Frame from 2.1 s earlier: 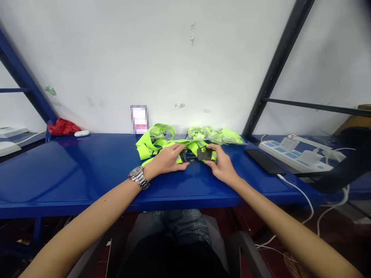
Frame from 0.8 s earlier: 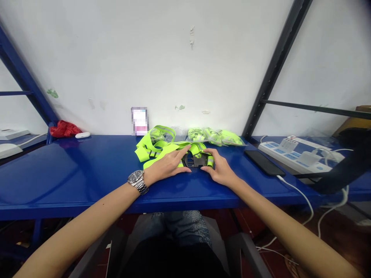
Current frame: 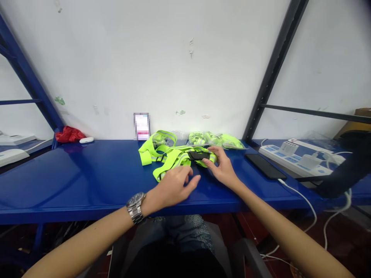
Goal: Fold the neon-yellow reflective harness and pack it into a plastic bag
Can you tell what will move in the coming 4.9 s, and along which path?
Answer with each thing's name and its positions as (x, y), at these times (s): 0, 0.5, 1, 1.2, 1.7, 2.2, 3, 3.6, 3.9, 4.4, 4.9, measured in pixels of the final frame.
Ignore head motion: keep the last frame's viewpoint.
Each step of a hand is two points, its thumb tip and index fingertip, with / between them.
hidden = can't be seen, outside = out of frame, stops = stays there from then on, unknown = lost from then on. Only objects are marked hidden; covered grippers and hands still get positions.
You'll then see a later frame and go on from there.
neon-yellow reflective harness: (177, 154) (175, 152) (174, 153) (175, 153) (173, 152) (177, 155) (176, 156) (176, 155) (176, 155) (176, 155) (175, 162)
left hand: (199, 177)/(194, 179) (181, 147)/(181, 153) (184, 149)/(183, 155) (182, 151)/(189, 159) (184, 151)/(187, 150) (182, 162)/(182, 167) (188, 173)/(191, 175) (193, 175)/(186, 180) (189, 179)/(190, 178) (186, 174)/(188, 177) (183, 176)/(178, 186)
right hand: (204, 160)/(208, 150) (203, 160)/(205, 151) (200, 159)/(202, 150) (200, 161)/(201, 151) (193, 165)/(189, 167) (206, 155)/(210, 154) (201, 181)/(194, 181) (196, 182)/(193, 186) (194, 182)/(198, 186) (195, 178)/(193, 178) (188, 174)/(193, 183)

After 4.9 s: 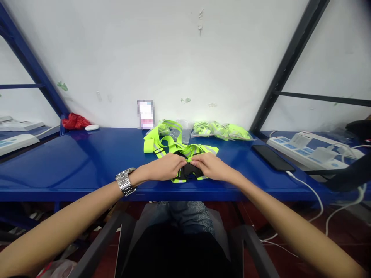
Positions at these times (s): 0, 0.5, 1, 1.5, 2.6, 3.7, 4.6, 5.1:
neon-yellow reflective harness: (180, 150) (174, 148) (176, 150) (174, 147) (179, 151) (175, 151) (177, 161) (181, 162)
left hand: (187, 164)/(182, 173) (188, 182)/(183, 170) (176, 162)/(172, 169) (174, 162)/(174, 160) (179, 161)/(174, 163) (176, 164)/(170, 165) (168, 161)/(172, 162) (172, 160)/(163, 168)
right hand: (192, 162)/(197, 171) (189, 161)/(189, 164) (187, 164)/(195, 172) (185, 155)/(186, 149) (188, 159)/(190, 160) (185, 155)/(187, 154) (190, 156)/(193, 158) (191, 158)/(205, 168)

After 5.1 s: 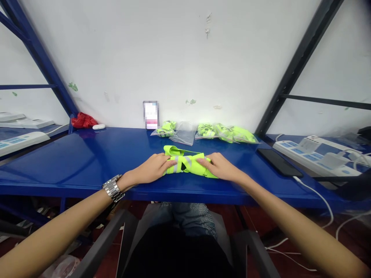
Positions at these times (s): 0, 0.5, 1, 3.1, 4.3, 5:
neon-yellow reflective harness: (185, 163) (186, 163) (185, 158) (191, 131) (194, 135) (197, 135)
left hand: (177, 161)/(168, 169) (178, 164)/(179, 164) (181, 153)/(175, 158) (193, 120)/(186, 114) unknown
right hand: (196, 159)/(210, 170) (193, 160)/(194, 164) (194, 155)/(199, 162) (206, 129)/(193, 125) (203, 129)/(205, 127) (199, 134)/(200, 128)

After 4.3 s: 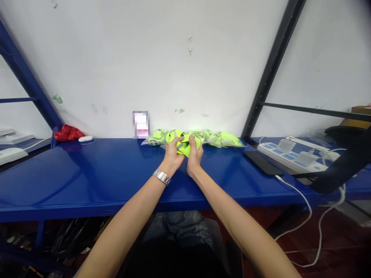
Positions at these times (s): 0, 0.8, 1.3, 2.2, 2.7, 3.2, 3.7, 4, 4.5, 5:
neon-yellow reflective harness: (184, 143) (186, 143) (186, 145) (198, 161) (196, 161) (204, 155) (202, 155) (198, 158) (199, 155) (197, 159)
clear plastic bag: (170, 143) (170, 143) (170, 143) (178, 141) (191, 146) (174, 148) (178, 150) (168, 149) (169, 155) (165, 164)
right hand: (191, 137)/(193, 135) (187, 142)/(188, 136) (186, 143)/(191, 137) (198, 155)/(202, 152) (196, 154)/(198, 151) (204, 147)/(204, 146) (203, 147)/(202, 145) (190, 152)/(196, 149) (196, 147)/(200, 144) (193, 156)/(195, 151)

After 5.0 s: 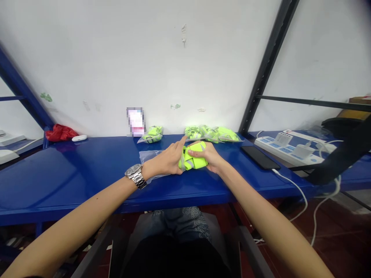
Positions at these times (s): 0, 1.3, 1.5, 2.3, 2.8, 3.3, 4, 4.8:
neon-yellow reflective harness: (193, 156) (191, 161) (191, 161) (195, 159) (193, 157) (194, 158) (192, 156) (181, 148)
clear plastic bag: (158, 162) (167, 153) (168, 149) (163, 155) (161, 154) (163, 159) (163, 154) (156, 148)
left hand: (182, 170)/(189, 137) (181, 141)/(183, 145) (189, 142)/(191, 147) (189, 171)/(193, 149) (194, 173)/(191, 148) (190, 173)/(189, 152) (184, 174)/(190, 147) (183, 159)/(185, 141)
right hand: (188, 153)/(190, 148) (201, 168)/(187, 167) (194, 169)/(184, 165) (189, 150)/(194, 150) (186, 145)/(192, 146) (186, 145)/(192, 147) (191, 159)/(194, 147) (178, 154)/(187, 146)

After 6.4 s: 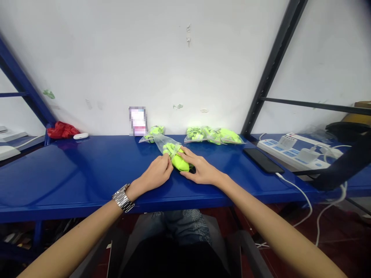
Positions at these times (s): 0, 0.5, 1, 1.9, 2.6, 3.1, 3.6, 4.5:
neon-yellow reflective harness: (178, 157) (175, 157) (170, 160) (176, 158) (173, 152) (178, 150) stops
clear plastic bag: (166, 146) (163, 147) (164, 152) (171, 148) (173, 148) (177, 147) stops
left hand: (172, 162)/(169, 166) (164, 163)/(162, 168) (169, 148)/(169, 151) (174, 157)/(173, 158) (171, 159)/(168, 155) (171, 157)/(171, 154) (170, 153)/(168, 154) (180, 155)/(179, 159)
right hand: (182, 173)/(176, 152) (176, 172)/(174, 148) (174, 174)/(168, 157) (178, 171)/(177, 150) (175, 161)/(181, 152) (182, 155)/(184, 149) (177, 152)/(183, 149) (184, 148)/(184, 149)

